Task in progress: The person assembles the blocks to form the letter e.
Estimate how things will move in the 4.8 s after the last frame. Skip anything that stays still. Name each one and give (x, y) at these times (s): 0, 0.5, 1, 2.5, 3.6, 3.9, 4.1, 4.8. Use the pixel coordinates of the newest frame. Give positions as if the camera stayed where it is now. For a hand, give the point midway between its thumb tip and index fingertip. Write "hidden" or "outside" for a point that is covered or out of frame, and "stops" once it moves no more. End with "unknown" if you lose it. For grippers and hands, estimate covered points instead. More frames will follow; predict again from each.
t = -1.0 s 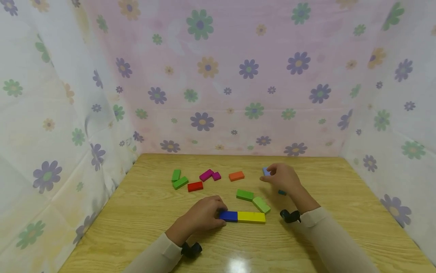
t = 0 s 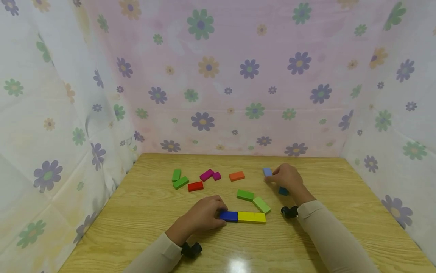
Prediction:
light blue rectangular block: (268, 173) (268, 173) (266, 172) (250, 172) (230, 185) (228, 188) (227, 190) (227, 194)
right hand: (273, 180) (273, 179) (274, 178) (258, 175) (239, 187) (236, 190) (235, 192) (235, 194)

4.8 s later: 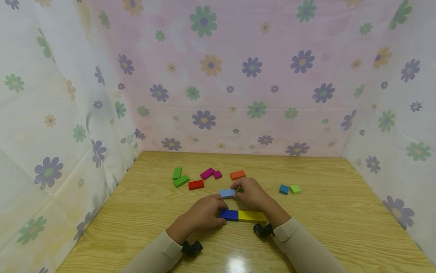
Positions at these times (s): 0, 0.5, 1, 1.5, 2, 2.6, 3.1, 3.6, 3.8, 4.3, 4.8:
right hand: (236, 193) (236, 194) (237, 193) (238, 193) (237, 194) (237, 195) (237, 194) (237, 195) (237, 195) (237, 194) (248, 188)

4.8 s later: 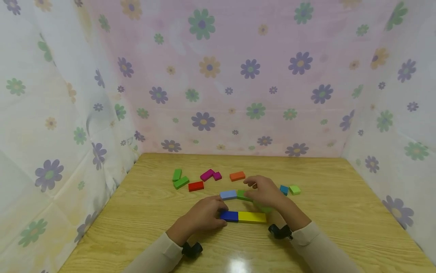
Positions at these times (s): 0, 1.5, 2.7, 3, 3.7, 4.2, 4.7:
left hand: (232, 220) (232, 220) (212, 186) (197, 172) (181, 168) (180, 175) (180, 173)
right hand: (248, 189) (265, 218) stops

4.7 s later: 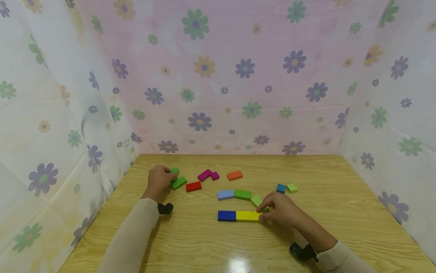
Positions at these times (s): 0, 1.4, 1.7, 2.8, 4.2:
green rectangular block: (174, 173) (203, 184) (206, 191) (211, 200) (212, 201)
left hand: (177, 174) (207, 186) (210, 194) (216, 203) (217, 205)

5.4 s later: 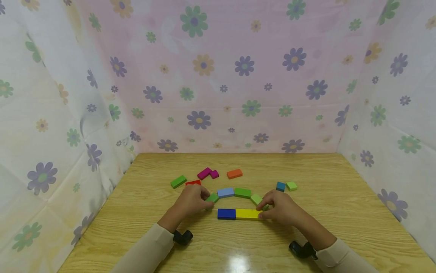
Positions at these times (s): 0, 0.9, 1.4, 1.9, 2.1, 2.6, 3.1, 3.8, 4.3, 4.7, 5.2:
small magenta square block: (215, 174) (215, 174) (215, 174) (215, 174) (215, 173) (214, 175) (214, 174) (214, 180) (214, 195) (213, 204) (214, 210)
left hand: (217, 203) (211, 188) (214, 177) (218, 176) (219, 176) (217, 176) (217, 176) (218, 183) (217, 196) (216, 207) (217, 213)

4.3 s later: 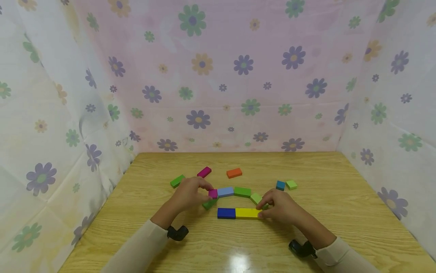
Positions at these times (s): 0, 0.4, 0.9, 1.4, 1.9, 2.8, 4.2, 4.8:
small magenta square block: (213, 194) (213, 204) (213, 210) stops
left hand: (216, 195) (216, 206) (216, 212) (217, 213) (217, 213) (217, 214) (218, 215) (216, 210)

